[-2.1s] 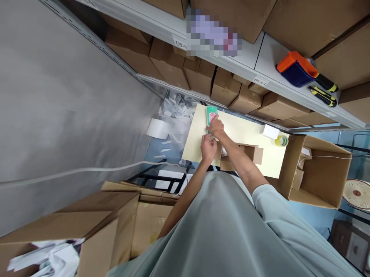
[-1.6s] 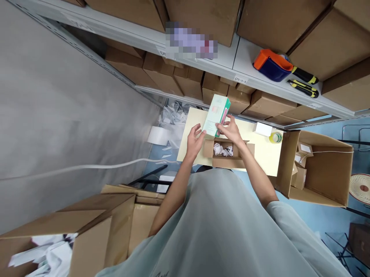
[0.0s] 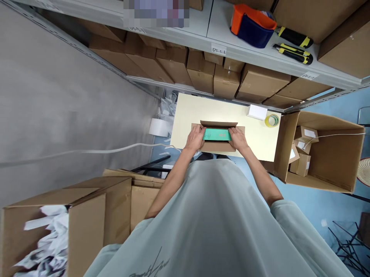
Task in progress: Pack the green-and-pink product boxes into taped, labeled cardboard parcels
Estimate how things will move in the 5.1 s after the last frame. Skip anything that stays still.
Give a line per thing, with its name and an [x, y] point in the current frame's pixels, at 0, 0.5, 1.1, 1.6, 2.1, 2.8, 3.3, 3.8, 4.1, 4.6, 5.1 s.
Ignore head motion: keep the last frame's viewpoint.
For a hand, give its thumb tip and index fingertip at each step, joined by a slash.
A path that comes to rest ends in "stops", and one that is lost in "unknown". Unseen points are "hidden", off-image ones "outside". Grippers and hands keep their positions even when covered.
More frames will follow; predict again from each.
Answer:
green-and-pink product box: [217, 135] [218, 134] [208, 139] [154, 198] [109, 272] outside stops
small cardboard shipping box: [217, 138] [218, 137] [210, 142] [164, 194] [129, 243] [131, 240] [127, 242] [129, 240] [129, 243] [129, 245] [127, 246]
crumpled white paper: hidden hidden hidden hidden hidden hidden hidden outside outside [100, 270] outside
left hand: [202, 141]/[208, 129] [202, 139]/[201, 131] [194, 151]/[191, 143] [155, 211]/[152, 206] unknown
right hand: [230, 140]/[227, 131] [235, 138]/[237, 134] [230, 139]/[228, 131] [180, 171]/[174, 162] [138, 217]/[135, 208] [92, 248]/[99, 234] [72, 238]/[60, 240] outside [115, 263]/[118, 255] [119, 249]/[112, 245] [35, 264]/[17, 260]

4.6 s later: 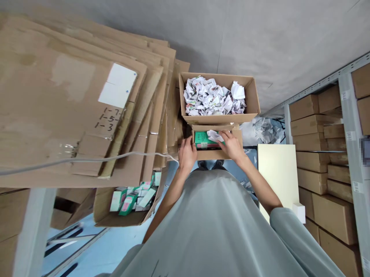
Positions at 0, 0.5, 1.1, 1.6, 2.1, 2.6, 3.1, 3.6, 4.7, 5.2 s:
green-and-pink product box: [205, 140] [205, 140] [205, 140] [205, 140] [205, 140] [213, 146] [228, 151] [275, 189] [284, 195] [284, 195]
small cardboard shipping box: [214, 144] [214, 143] [215, 143] [214, 144] [214, 144] [213, 145] [226, 153] [278, 190] [295, 201] [292, 199]
crumpled white paper: [215, 136] [219, 136] [219, 136] [219, 136] [219, 136] [221, 138] [237, 147] [290, 194] [307, 206] [307, 206]
crumpled white paper: hidden hidden hidden [226, 93] [203, 137] [203, 141] [218, 145] [279, 179] [303, 196] [303, 196]
left hand: [193, 145]/[194, 137] [192, 143]/[193, 136] [193, 142]/[192, 135] [194, 143]/[192, 135] [191, 145]/[189, 136] [197, 141]/[190, 135] [208, 146]/[205, 139] [262, 169]/[262, 162] [284, 179]/[285, 173] [278, 188]/[286, 184]
right hand: [218, 141]/[217, 133] [212, 93]/[213, 84] [222, 97]/[226, 89] [223, 97]/[219, 92] [206, 144]/[202, 144] [232, 141]/[233, 136] [243, 155]/[241, 154] [280, 201]/[275, 197] [291, 217]/[287, 215] [278, 209]/[282, 202]

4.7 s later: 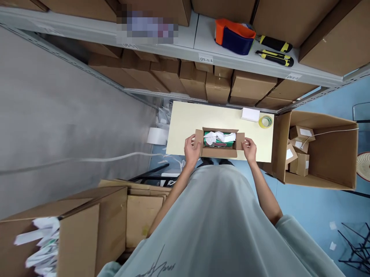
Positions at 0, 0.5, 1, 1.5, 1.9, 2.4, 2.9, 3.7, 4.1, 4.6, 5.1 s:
orange-and-blue tape dispenser: [235, 36] [235, 36] [235, 36] [235, 36] [235, 36] [235, 36] [234, 34] [233, 84] [233, 114] [227, 130] [220, 145]
left hand: [199, 141]/[195, 135] [210, 150]/[209, 136] [208, 142]/[208, 131] [206, 138]/[207, 137] [207, 137]/[208, 135] [206, 136]/[208, 134] [221, 62]/[223, 57] [214, 85]/[214, 76] [210, 118]/[214, 114] [206, 133]/[210, 127] [205, 148]/[211, 142]
right hand: [242, 141]/[243, 138] [231, 155]/[227, 144] [232, 141]/[233, 133] [231, 139]/[231, 137] [231, 138]/[230, 138] [230, 139]/[230, 139] [233, 44]/[236, 38] [233, 99]/[235, 97] [234, 128]/[235, 124] [230, 142]/[232, 137] [224, 155]/[226, 151]

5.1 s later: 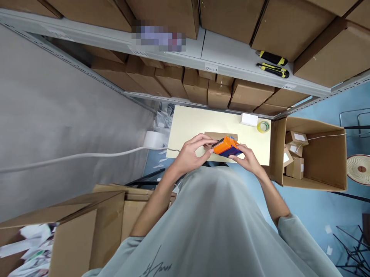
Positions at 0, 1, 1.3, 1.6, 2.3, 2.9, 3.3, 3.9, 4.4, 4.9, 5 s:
small cardboard shipping box: [219, 139] [219, 139] [219, 139] [219, 139] [219, 139] [219, 139] [219, 139] [219, 139] [219, 139] [227, 141] [227, 140]
orange-and-blue tape dispenser: [227, 146] [228, 151] [228, 151] [228, 151] [223, 145] [228, 143] [226, 141] [230, 141] [230, 142] [232, 143] [239, 142]
left hand: [212, 149]/[218, 144] [217, 146]/[221, 142] [217, 145]/[219, 146] [217, 143]/[214, 143] [208, 139]/[207, 143] [198, 139]/[196, 141] [201, 139]/[201, 141] [203, 141]/[201, 139] [221, 151]/[209, 133] [224, 148]/[220, 132] [223, 147]/[219, 132]
right hand: [228, 156]/[230, 153] [229, 159]/[229, 157] [230, 159]/[231, 158] [229, 157]/[233, 158] [221, 146]/[233, 149] [224, 145]/[237, 147] [222, 143]/[233, 143] [225, 142]/[234, 143] [225, 144]/[235, 144] [228, 144]/[236, 144] [235, 144]/[243, 145]

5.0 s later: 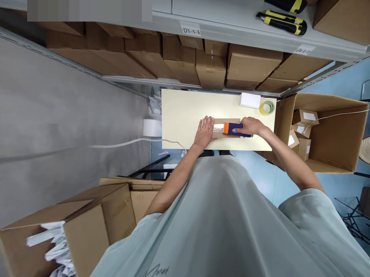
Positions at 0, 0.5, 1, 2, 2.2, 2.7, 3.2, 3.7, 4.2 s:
small cardboard shipping box: [223, 129] [223, 129] [217, 129] [217, 129] [218, 128] [216, 130] [212, 130] stops
orange-and-blue tape dispenser: [237, 129] [256, 130] [253, 128] [251, 129] [245, 128] [243, 120] [225, 35] outside outside
left hand: [220, 136]/[214, 119] [214, 136]/[214, 120] [208, 136]/[207, 120] [211, 137]/[209, 121] [211, 138]/[208, 121] [223, 131]/[213, 113] [210, 42]/[200, 19] [197, 15]/outside [195, 113]/[189, 102]
right hand: [233, 132]/[242, 133] [251, 133]/[262, 135] [249, 131]/[259, 132] [247, 133]/[256, 132] [246, 130]/[251, 128] [242, 123]/[247, 120] [225, 52]/[230, 42] [222, 9]/outside [223, 105]/[222, 93]

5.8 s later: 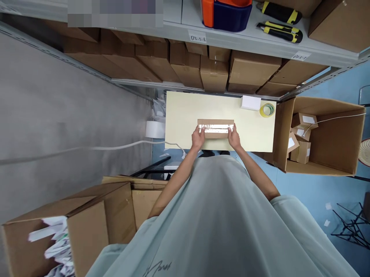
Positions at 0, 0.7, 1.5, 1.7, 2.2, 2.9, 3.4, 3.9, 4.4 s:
small cardboard shipping box: [216, 129] [219, 119] [220, 123] [222, 121] stops
white label sheet: [251, 102] [251, 102] [251, 102] [251, 102] [250, 102] [246, 92] [235, 97] stops
right hand: [229, 128]/[234, 122] [234, 124]/[235, 124] [239, 124]/[240, 121] [249, 113]/[249, 108] [254, 110]/[251, 108] [255, 96]/[253, 92] [241, 107]/[241, 106] stops

